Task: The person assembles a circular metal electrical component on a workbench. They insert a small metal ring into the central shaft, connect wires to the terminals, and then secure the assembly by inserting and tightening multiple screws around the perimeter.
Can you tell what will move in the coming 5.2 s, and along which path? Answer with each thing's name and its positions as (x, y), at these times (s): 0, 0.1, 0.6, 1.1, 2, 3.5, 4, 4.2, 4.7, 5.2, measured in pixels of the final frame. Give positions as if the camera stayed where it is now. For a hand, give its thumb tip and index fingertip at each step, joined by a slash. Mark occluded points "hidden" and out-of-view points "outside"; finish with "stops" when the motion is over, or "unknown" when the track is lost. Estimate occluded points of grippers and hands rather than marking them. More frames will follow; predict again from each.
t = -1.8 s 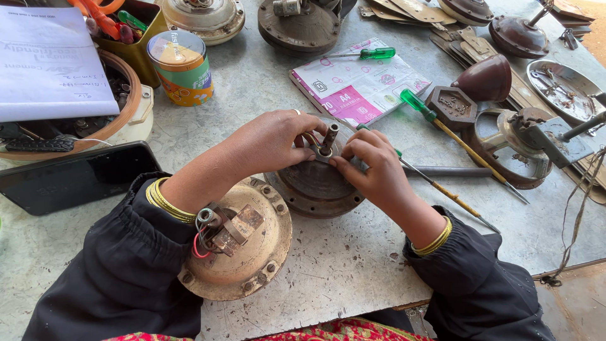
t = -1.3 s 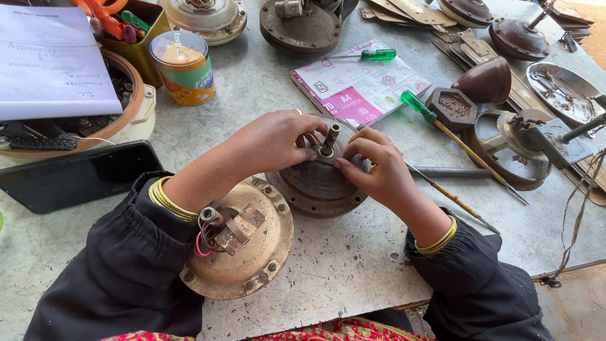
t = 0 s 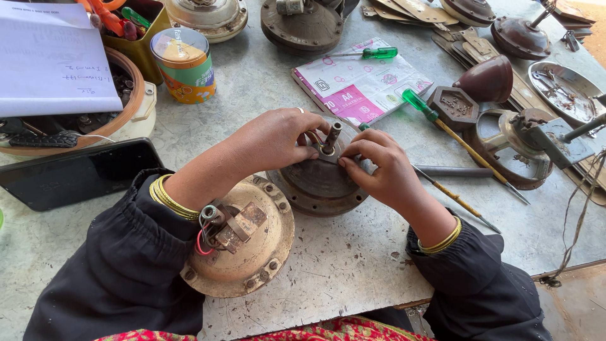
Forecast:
dark brown fan motor with shaft: (323, 173) (323, 173) (323, 173) (324, 173) (318, 166) (327, 162) stops
left hand: (312, 154)/(328, 132) (312, 154)/(327, 132) (312, 156)/(327, 132) (314, 155)/(328, 133) (310, 156)/(321, 130) (305, 150)/(319, 124) (306, 151)/(309, 122) (291, 153)/(291, 134) (317, 165)/(331, 131) (314, 158)/(325, 133)
right hand: (343, 164)/(344, 156) (343, 163)/(346, 156) (346, 163)/(342, 153) (341, 163)/(345, 157) (332, 162)/(340, 155) (553, 121)/(555, 124) (482, 99)/(479, 100) (424, 126)/(421, 118) (358, 165)/(354, 155) (350, 164)/(347, 151)

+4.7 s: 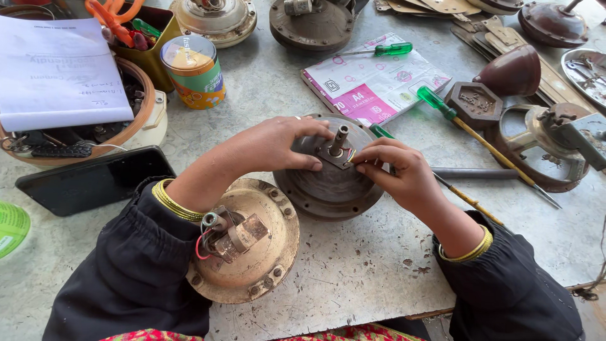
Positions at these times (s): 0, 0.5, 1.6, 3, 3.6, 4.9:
left hand: (319, 170)/(333, 135) (317, 163)/(328, 137) (316, 158)/(330, 140) (312, 160)/(328, 141) (314, 159)/(327, 141) (320, 161)/(335, 141)
right hand: (362, 169)/(357, 159) (354, 168)/(350, 155) (346, 169)/(352, 159) (343, 167)/(348, 160) (340, 165)/(351, 159) (346, 168)/(356, 159)

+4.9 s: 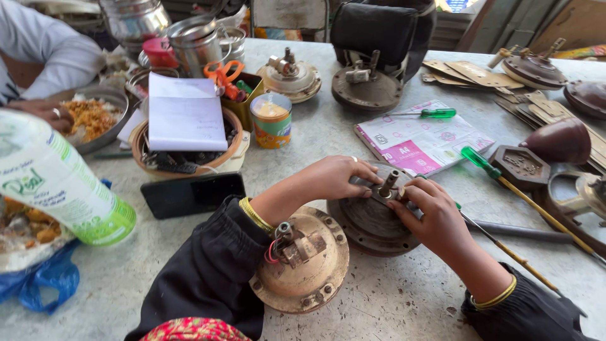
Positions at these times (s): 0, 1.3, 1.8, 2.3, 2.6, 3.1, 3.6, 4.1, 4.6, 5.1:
left hand: (367, 198)/(382, 182) (377, 189)/(379, 180) (368, 193)/(377, 190) (365, 193)/(368, 184) (365, 194)/(368, 186) (364, 193)/(365, 185) (364, 193)/(366, 186) (375, 196)/(381, 184) (373, 191)/(376, 184) (375, 188)/(376, 180)
right hand: (392, 205)/(401, 199) (399, 186)/(402, 176) (394, 183)/(399, 177) (389, 184)/(393, 180) (388, 182)/(393, 177) (389, 185)/(389, 175) (389, 184)/(393, 178) (395, 187)/(391, 177) (411, 198)/(409, 189) (420, 196)/(410, 185)

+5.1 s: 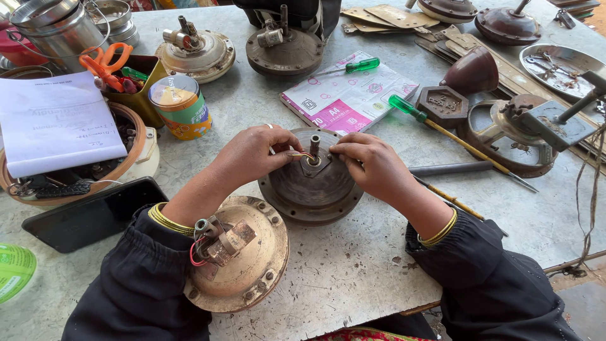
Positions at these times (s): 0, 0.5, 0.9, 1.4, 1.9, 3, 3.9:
left hand: (298, 159)/(299, 150) (303, 162)/(302, 155) (301, 161)/(296, 154) (299, 161)/(297, 155) (300, 159)/(299, 153) (315, 167)/(329, 135) (313, 162)/(328, 136)
right hand: (344, 157)/(333, 149) (341, 149)/(326, 143) (340, 151)/(326, 143) (336, 167)/(331, 159) (326, 177)/(326, 169) (326, 149)/(327, 141) (327, 150)/(329, 139)

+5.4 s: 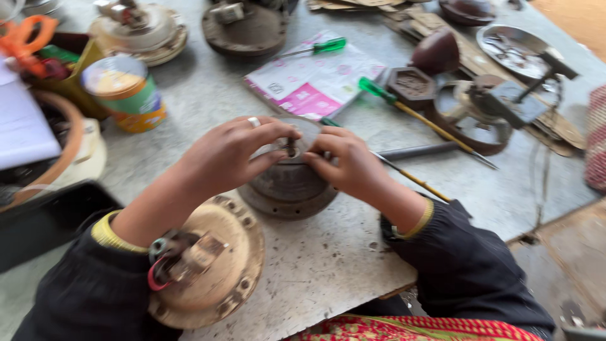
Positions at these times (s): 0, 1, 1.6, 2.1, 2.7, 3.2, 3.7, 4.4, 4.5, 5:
left hand: (282, 157)/(295, 132) (278, 167)/(293, 129) (276, 167)/(290, 131) (277, 171)/(291, 134) (279, 172)/(291, 134) (278, 171)/(292, 131) (280, 170)/(292, 133) stops
right hand: (306, 158)/(313, 155) (300, 165)/(300, 156) (296, 166)/(296, 158) (304, 162)/(305, 154) (316, 168)/(309, 161) (300, 167)/(297, 160) (300, 169)/(301, 160) stops

